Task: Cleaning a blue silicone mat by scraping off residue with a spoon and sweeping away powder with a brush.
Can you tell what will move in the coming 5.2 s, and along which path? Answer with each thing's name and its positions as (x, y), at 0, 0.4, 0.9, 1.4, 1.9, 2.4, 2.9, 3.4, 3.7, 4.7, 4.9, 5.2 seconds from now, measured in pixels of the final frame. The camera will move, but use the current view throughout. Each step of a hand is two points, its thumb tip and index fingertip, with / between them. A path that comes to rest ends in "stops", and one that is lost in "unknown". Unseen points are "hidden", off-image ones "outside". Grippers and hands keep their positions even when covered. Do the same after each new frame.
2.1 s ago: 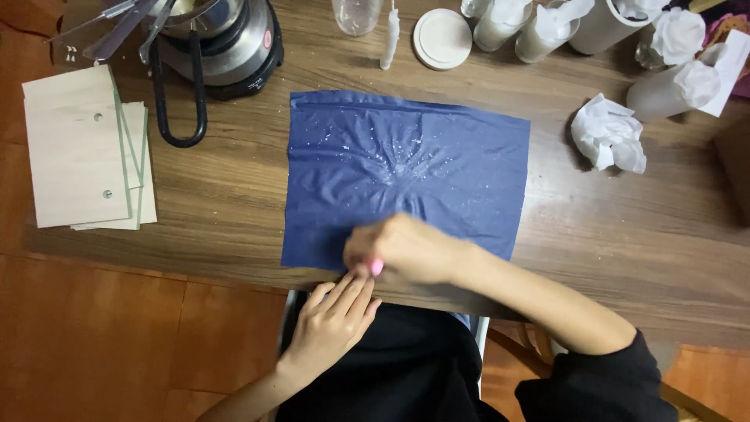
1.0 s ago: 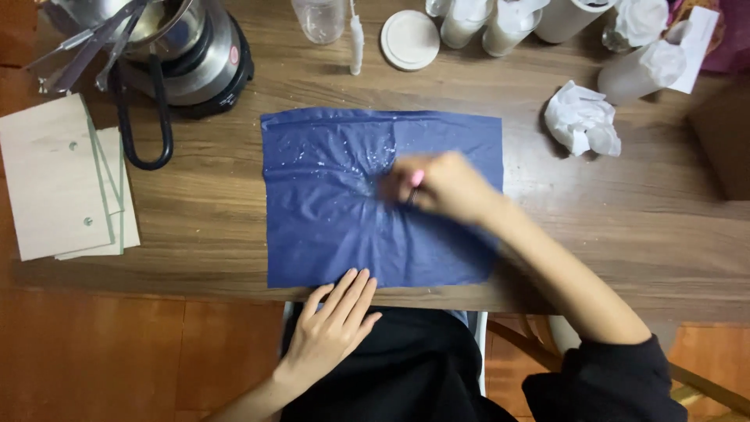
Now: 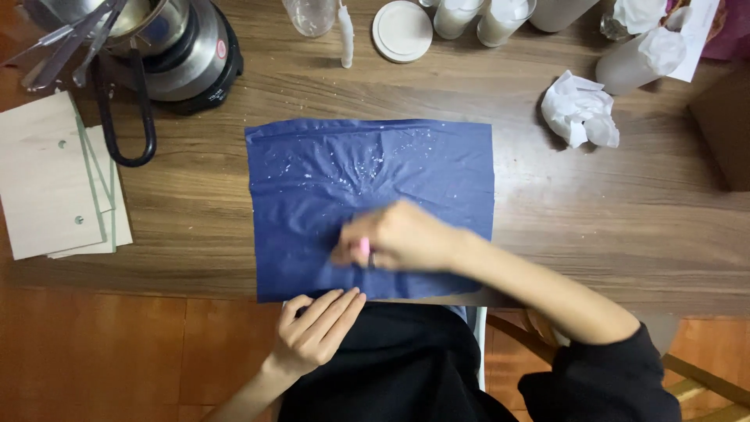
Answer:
blue silicone mat: (370, 209) (374, 204) (374, 209) (373, 213) (374, 220) (375, 223) (377, 224) (379, 226) (377, 224) (380, 233) stops
pink-handled brush: (356, 250) (326, 250) (336, 253) (344, 226) (326, 221) (308, 187) (288, 161) (264, 149) (246, 249) (282, 140) (259, 161) (306, 123)
left hand: (351, 305)/(361, 297) (344, 298)/(343, 281) (343, 297)/(343, 291) (344, 300)/(342, 300) (348, 304)/(342, 307) (349, 301)/(342, 310) (350, 302)/(342, 311) (352, 303)/(343, 313) (353, 304)/(345, 311) (317, 278)/(301, 243) (313, 268)/(295, 229) (312, 264)/(292, 226)
right hand: (349, 246)/(355, 257) (311, 253)/(312, 256) (323, 249)/(331, 256) (336, 220)/(338, 230) (323, 218)/(318, 229) (309, 197)/(305, 200) (288, 170)/(284, 169) (262, 166)/(268, 158) (264, 250)/(261, 254) (287, 156)/(295, 154) (268, 167)/(269, 159) (306, 142)/(314, 138)

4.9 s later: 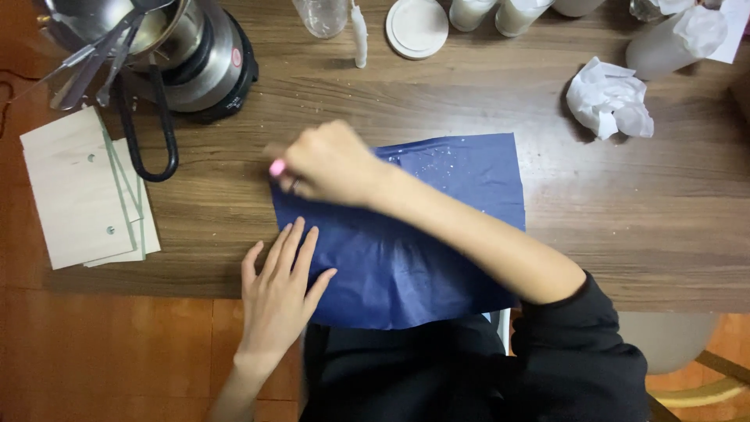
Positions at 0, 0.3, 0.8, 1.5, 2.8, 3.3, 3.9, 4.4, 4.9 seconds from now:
pink-handled brush: (278, 165) (322, 125) (386, 152) (317, 161) (387, 248) (397, 218) (402, 264) (426, 219) (408, 236)
left hand: (334, 270)/(315, 232) (333, 266)/(312, 228) (337, 264)/(315, 226) (342, 262)/(316, 224) (341, 255)/(317, 223) stops
right hand: (287, 171)/(287, 163) (323, 144)/(331, 141) (370, 166)/(379, 160) (322, 171)/(329, 163) (388, 246)/(387, 248) (394, 209)/(392, 222) (397, 265)/(397, 258) (423, 229)/(418, 208) (404, 260)/(407, 228)

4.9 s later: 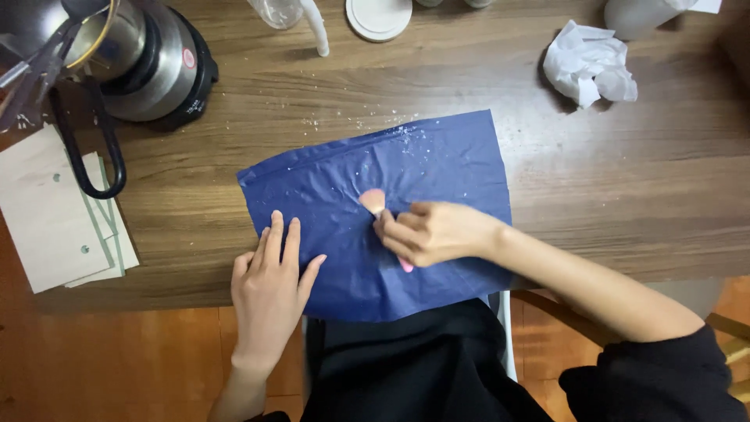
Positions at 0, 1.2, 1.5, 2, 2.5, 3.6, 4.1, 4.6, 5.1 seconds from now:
pink-handled brush: (388, 229) (366, 280) (380, 208) (320, 206) (330, 211) (467, 221) (473, 225) (512, 209) (500, 209)
right hand: (385, 254)/(387, 220) (367, 303)/(367, 270) (378, 220)/(382, 208) (315, 234)/(326, 204) (323, 228)/(336, 206) (474, 219)/(461, 228) (488, 227)/(465, 236) (524, 209)/(508, 226) (515, 208)/(488, 217)

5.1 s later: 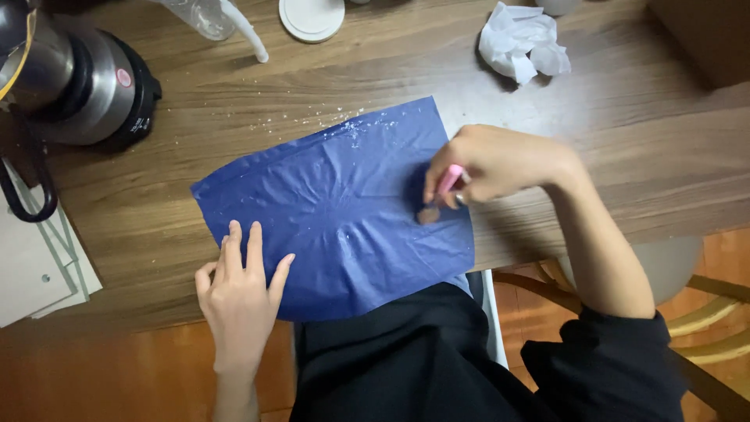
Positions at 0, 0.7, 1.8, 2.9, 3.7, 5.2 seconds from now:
blue silicone mat: (339, 213) (339, 215) (335, 226) (320, 228) stops
pink-handled brush: (442, 192) (417, 106) (360, 99) (401, 134) (335, 266) (341, 169)
left hand: (291, 253)/(254, 228) (292, 256)/(256, 227) (360, 301)/(377, 264) (312, 292)/(337, 281) (317, 308)/(334, 287) (324, 308)/(332, 290)
right hand: (456, 190)/(431, 201) (419, 117)/(405, 116) (361, 111)/(350, 104) (386, 151)/(393, 149) (330, 270)/(343, 264) (333, 197)/(337, 164)

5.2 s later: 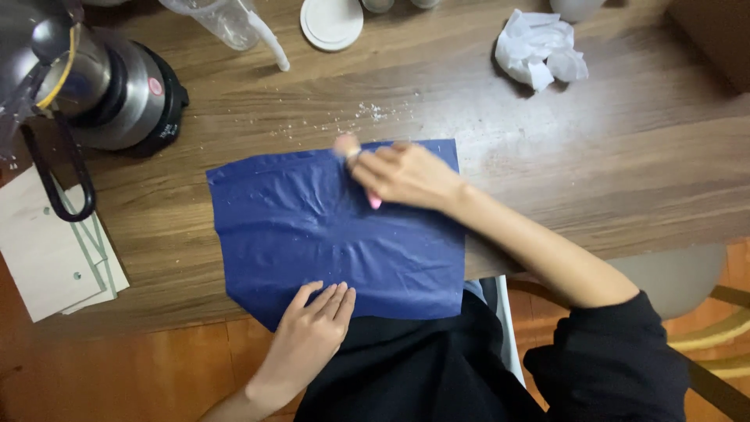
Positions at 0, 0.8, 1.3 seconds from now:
pink-handled brush: (361, 172) (429, 169) (457, 159)
right hand: (353, 200)/(357, 168) (430, 166)/(406, 155) (450, 168)/(445, 155)

